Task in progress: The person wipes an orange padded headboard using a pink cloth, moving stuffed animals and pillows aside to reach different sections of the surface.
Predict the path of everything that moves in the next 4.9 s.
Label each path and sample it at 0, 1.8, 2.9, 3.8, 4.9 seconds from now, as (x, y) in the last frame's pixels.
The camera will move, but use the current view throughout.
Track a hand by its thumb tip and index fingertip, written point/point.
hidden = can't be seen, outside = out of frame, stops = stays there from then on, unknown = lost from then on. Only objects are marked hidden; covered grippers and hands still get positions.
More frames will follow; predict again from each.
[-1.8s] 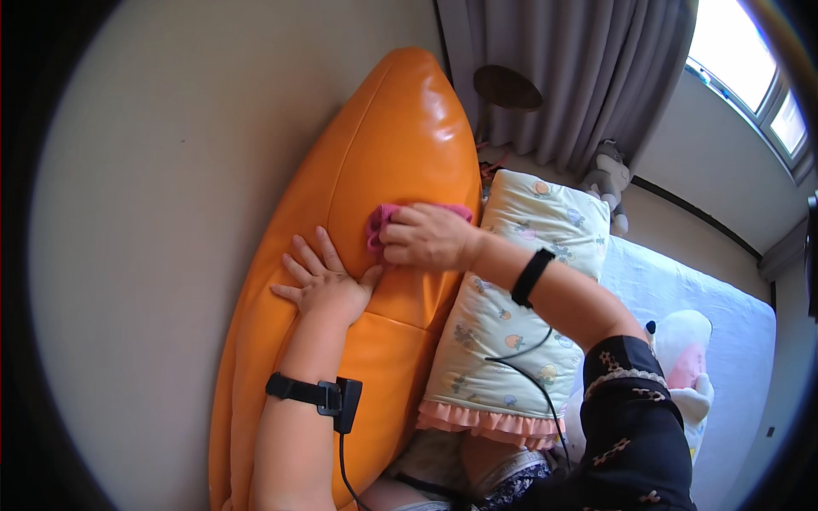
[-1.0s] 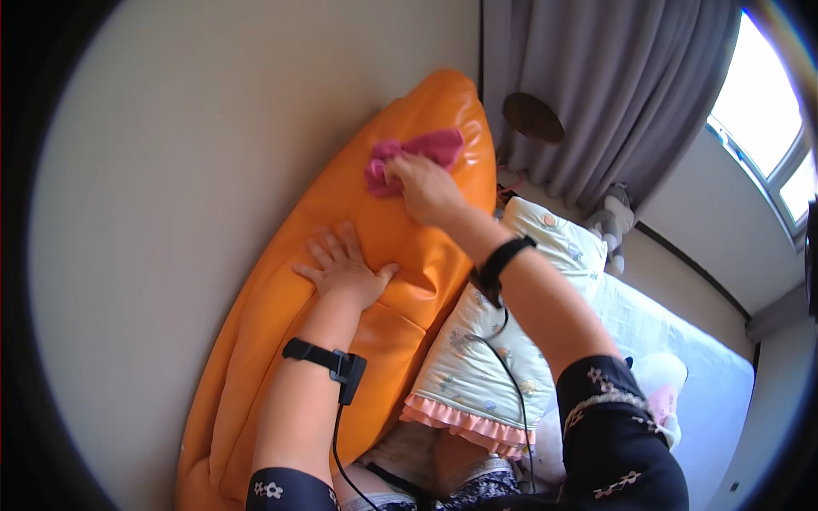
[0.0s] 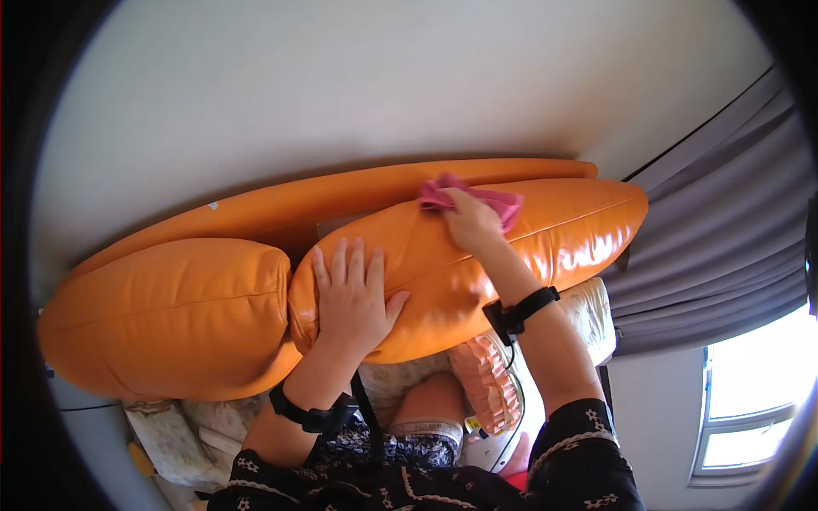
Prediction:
pink cloth: (470, 203) (520, 196) (124, 278) (205, 375) (370, 405)
left hand: (398, 287)/(376, 252) (405, 331)/(405, 299) (113, 368)/(98, 359) (109, 371)/(94, 363) (342, 358)/(346, 316)
right hand: (444, 210)/(444, 189) (536, 206)/(526, 195) (116, 290)/(118, 282) (214, 409)/(206, 402) (379, 415)/(371, 401)

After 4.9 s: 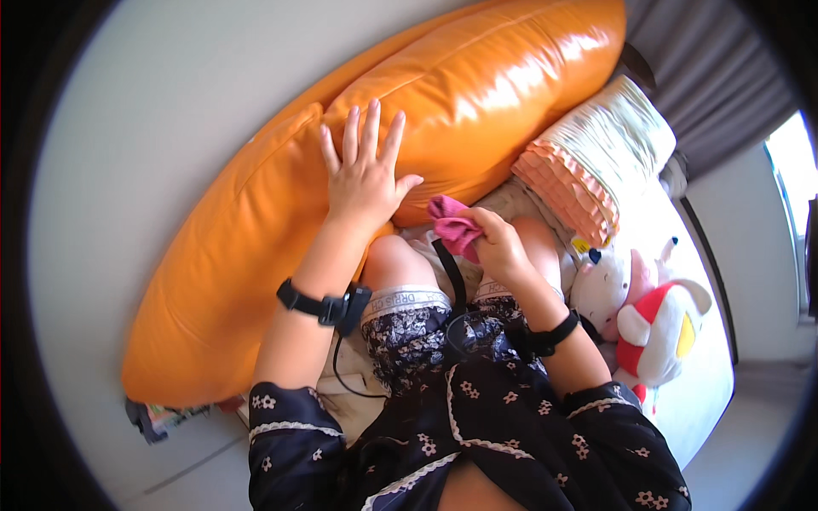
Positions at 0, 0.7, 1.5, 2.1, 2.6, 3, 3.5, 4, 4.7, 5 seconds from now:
pink cloth: (455, 226) (459, 143) (416, 117) (424, 126) (389, 111) (374, 116) (359, 126) (393, 93) (357, 117) (376, 100)
left hand: (405, 178)/(386, 114) (359, 152)/(331, 124) (344, 139)/(326, 130) (354, 140)/(333, 138) (343, 151)/(339, 140) (350, 148)/(344, 140) (352, 155)/(344, 140) (348, 148)/(344, 143) stops
right hand: (469, 236)/(454, 219) (469, 145)/(462, 124) (427, 148)/(407, 125) (427, 161)/(409, 133) (389, 139)/(384, 116) (366, 141)/(364, 129) (361, 150)/(357, 136) (396, 112)/(394, 93) (362, 141)/(352, 134) (369, 136)/(360, 128)

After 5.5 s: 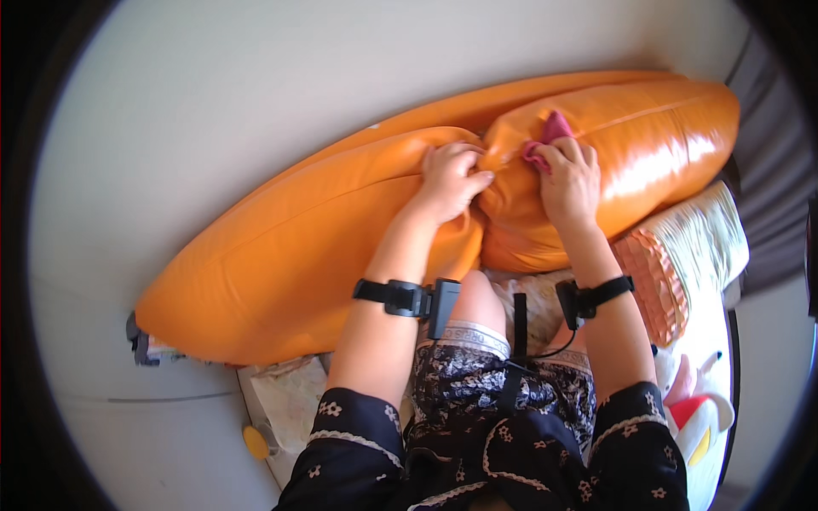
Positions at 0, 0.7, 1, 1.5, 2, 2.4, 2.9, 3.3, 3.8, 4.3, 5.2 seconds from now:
pink cloth: (547, 141) (498, 144) (546, 130) (633, 156) (615, 148) (620, 151) (564, 142) (503, 151) (502, 157) (582, 166) (572, 180)
left hand: (491, 177)/(480, 163) (474, 176)/(476, 161) (471, 171)/(472, 163) (477, 170)/(480, 163) (484, 164)/(479, 155) (492, 162)/(485, 155) (481, 162)/(476, 161) (478, 168)/(479, 159) (476, 169)/(479, 159) stops
right hand: (546, 163)/(538, 153) (499, 173)/(486, 162) (529, 160)/(520, 151) (628, 140)/(632, 131) (607, 166)/(617, 134) (612, 166)/(620, 136) (566, 172)/(553, 152) (513, 187)/(496, 171) (524, 188)/(500, 162) (599, 169)/(628, 137) (578, 178)/(571, 143)

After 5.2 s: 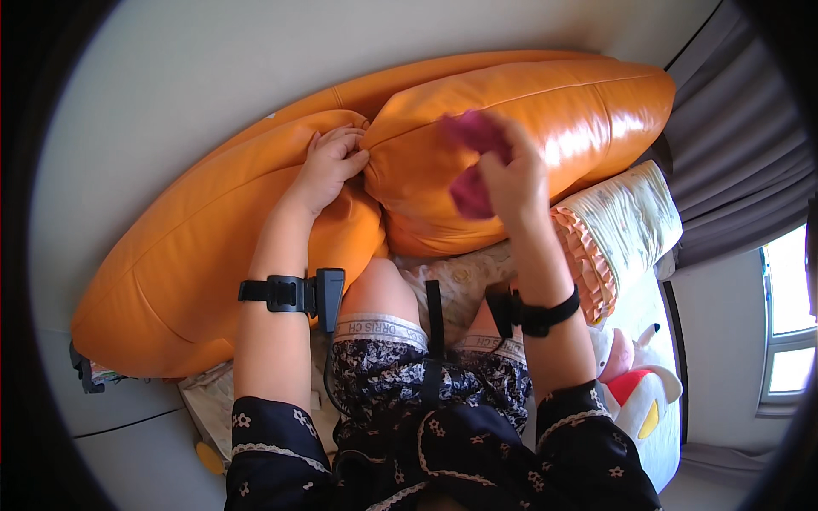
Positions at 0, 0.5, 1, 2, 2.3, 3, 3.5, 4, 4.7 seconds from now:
pink cloth: (476, 160) (437, 205) (480, 224) (473, 267) (464, 257) (461, 271) (460, 273) (460, 277) (456, 282)
left hand: (368, 153)/(367, 147) (377, 147)/(365, 121) (460, 198)/(466, 179) (480, 280)/(456, 270) (439, 262)/(425, 265) (474, 259)/(479, 253) (469, 262)/(473, 258) (468, 261)/(470, 263) (468, 259)/(473, 253)
right hand: (482, 157)/(476, 120) (449, 219)/(435, 193) (497, 209)/(492, 185) (509, 234)/(491, 212) (512, 230)/(507, 218) (484, 252)/(487, 221) (479, 254)/(483, 223) (475, 256)/(479, 228) (480, 252)/(471, 228)

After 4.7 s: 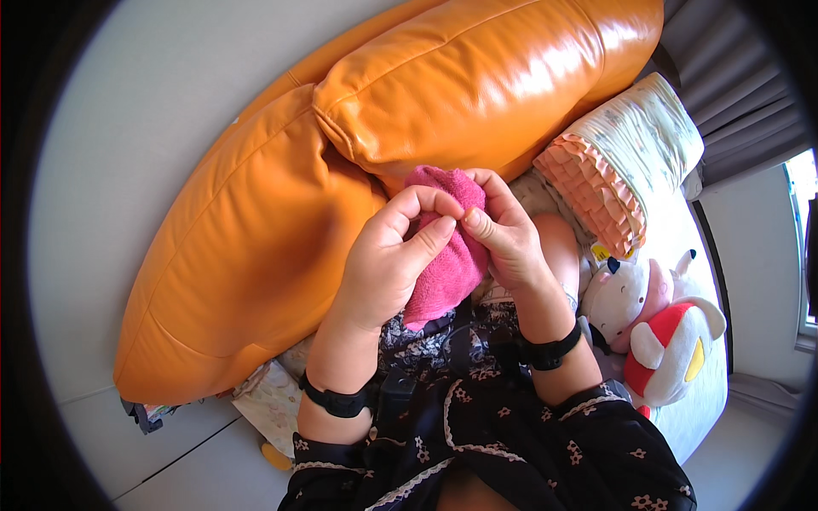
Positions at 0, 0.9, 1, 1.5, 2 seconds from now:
pink cloth: (447, 245) (464, 246) (481, 245) (484, 266) (487, 227)
left hand: (452, 217)/(457, 209) (452, 218)/(444, 191) (468, 226)/(463, 195) (448, 244)/(447, 211) (459, 201)/(458, 187)
right hand: (467, 205)/(456, 179) (731, 130)/(741, 122) (650, 149)/(666, 109) (492, 273)/(465, 235) (493, 212)/(480, 185)

